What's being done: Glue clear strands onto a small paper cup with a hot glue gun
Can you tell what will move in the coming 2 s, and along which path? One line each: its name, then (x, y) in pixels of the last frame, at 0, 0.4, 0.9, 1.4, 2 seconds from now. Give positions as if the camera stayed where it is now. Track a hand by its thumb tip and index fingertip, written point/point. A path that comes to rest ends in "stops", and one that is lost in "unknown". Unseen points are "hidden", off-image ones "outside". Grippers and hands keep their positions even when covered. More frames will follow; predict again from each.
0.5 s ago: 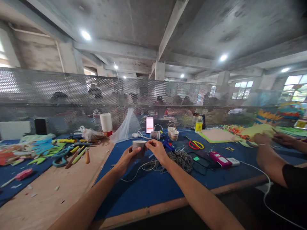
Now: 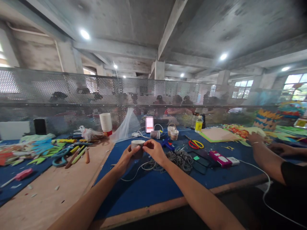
grey twine strand: (143, 146) (143, 147) (140, 150) (138, 155) (148, 161)
right hand: (143, 147)/(144, 145) (142, 148)/(144, 147) (140, 150)/(140, 150) (136, 157)/(136, 157) (166, 146)/(169, 141)

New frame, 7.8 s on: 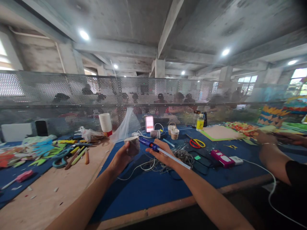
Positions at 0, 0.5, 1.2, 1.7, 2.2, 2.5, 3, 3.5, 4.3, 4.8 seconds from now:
blue hot glue gun: (150, 145) (151, 145) (151, 144) (151, 144) (151, 144) (151, 144) (153, 141) (167, 134) (164, 141) (167, 144)
right hand: (147, 150)/(154, 152) (147, 150)/(155, 152) (148, 149)/(153, 151) (148, 150)/(152, 151) (149, 149)/(152, 150) (149, 149)/(152, 150) (150, 146)/(152, 147) (168, 138)/(170, 133) (169, 146)/(168, 142) (168, 144)/(167, 142)

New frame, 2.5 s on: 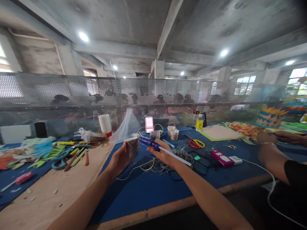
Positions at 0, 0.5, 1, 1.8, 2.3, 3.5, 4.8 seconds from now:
twine-wrapped paper cup: (132, 146) (133, 146) (133, 148) (135, 147) (135, 148) (139, 151) (140, 151)
blue hot glue gun: (151, 144) (153, 142) (167, 134) (163, 141) (167, 145) stops
grey twine strand: (149, 160) (149, 160) (148, 160) (148, 160) (148, 161) (149, 146) (149, 145)
left hand: (127, 142)/(135, 141) (130, 143)/(137, 142) (131, 143)/(137, 143) (132, 144)/(138, 143) (133, 145)/(138, 143) (139, 148)/(143, 145) (139, 149)/(144, 146)
right hand: (148, 150)/(152, 151) (150, 146)/(151, 148) (168, 139)/(170, 133) (169, 147)/(168, 142) (168, 145)/(167, 143) (149, 146)/(149, 146) (149, 145)/(149, 146)

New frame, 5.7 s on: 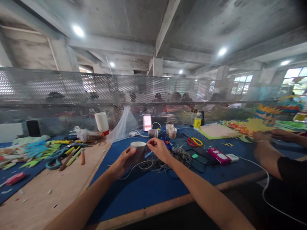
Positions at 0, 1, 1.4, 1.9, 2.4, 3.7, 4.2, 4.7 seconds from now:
grey twine strand: (147, 144) (148, 144) (147, 146) (147, 146) (147, 146) (141, 153) (147, 159) (146, 159)
right hand: (146, 144)/(147, 145) (146, 144)/(148, 145) (144, 146)/(147, 146) (145, 146)/(147, 146) (145, 145)/(148, 146) (141, 151)/(141, 154) (164, 137)/(164, 135) (166, 145)/(166, 142)

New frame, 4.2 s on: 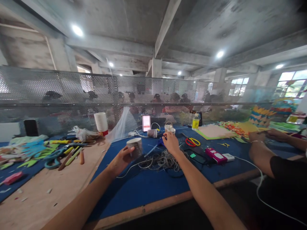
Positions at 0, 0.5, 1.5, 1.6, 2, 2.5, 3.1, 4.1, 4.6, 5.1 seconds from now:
twine-wrapped paper cup: (135, 148) (135, 148) (133, 147) (132, 146) (130, 145) stops
blue hot glue gun: (162, 142) (161, 142) (162, 132) (162, 130) (147, 145) stops
left hand: (135, 147)/(138, 143) (131, 147)/(139, 142) (130, 146)/(136, 141) stops
right hand: (163, 137)/(163, 136) (164, 145)/(165, 142) unknown

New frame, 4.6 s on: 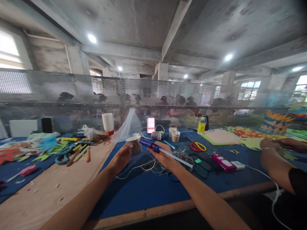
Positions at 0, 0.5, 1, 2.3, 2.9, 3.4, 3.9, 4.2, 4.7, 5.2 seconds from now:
blue hot glue gun: (151, 146) (152, 145) (152, 145) (151, 146) (152, 145) (160, 137) (168, 136) (167, 139) (165, 145) (166, 145)
right hand: (149, 149)/(153, 152) (150, 147)/(154, 152) (150, 147)/(154, 151) (149, 149)/(153, 152) (150, 147)/(155, 151) (156, 140)/(159, 139) (170, 142)/(172, 137) (169, 146)/(171, 141) (168, 149)/(170, 145) (168, 149)/(170, 146)

